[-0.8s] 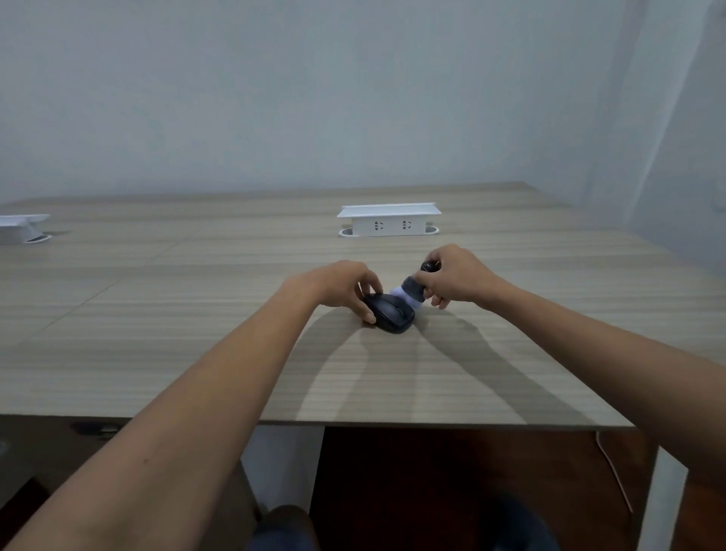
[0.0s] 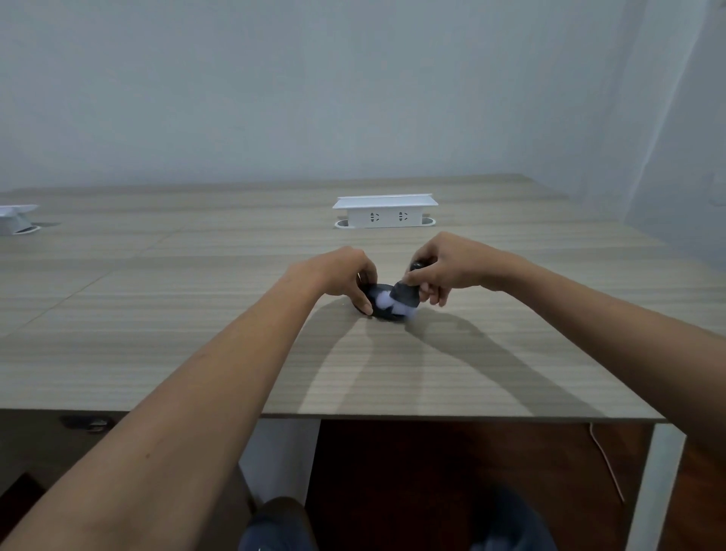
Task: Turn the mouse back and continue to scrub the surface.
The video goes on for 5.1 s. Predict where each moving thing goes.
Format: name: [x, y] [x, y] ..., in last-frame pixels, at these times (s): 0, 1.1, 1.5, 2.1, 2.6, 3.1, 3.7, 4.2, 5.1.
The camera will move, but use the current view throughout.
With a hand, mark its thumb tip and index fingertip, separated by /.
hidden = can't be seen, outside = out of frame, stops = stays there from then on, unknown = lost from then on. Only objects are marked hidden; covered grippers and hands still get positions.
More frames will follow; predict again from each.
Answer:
small black brush with white bristles: [407, 290] [404, 281] [410, 289] [410, 284] [417, 285] [416, 279] [417, 280] [397, 271] [389, 272]
left hand: [369, 314]/[370, 286] [369, 313]/[369, 290] [369, 313]/[370, 289] [369, 314]/[368, 291] [378, 307]/[362, 289] [375, 299]/[361, 299] [383, 300]/[360, 300] [385, 306]/[362, 300] [382, 304]/[367, 300]
right hand: [411, 278]/[415, 287] [410, 271]/[417, 282] [414, 280]/[419, 288] [411, 275]/[420, 283] [428, 279]/[422, 284] [420, 275]/[420, 280] [427, 273]/[423, 283] [398, 266]/[397, 266] [391, 270]/[390, 270]

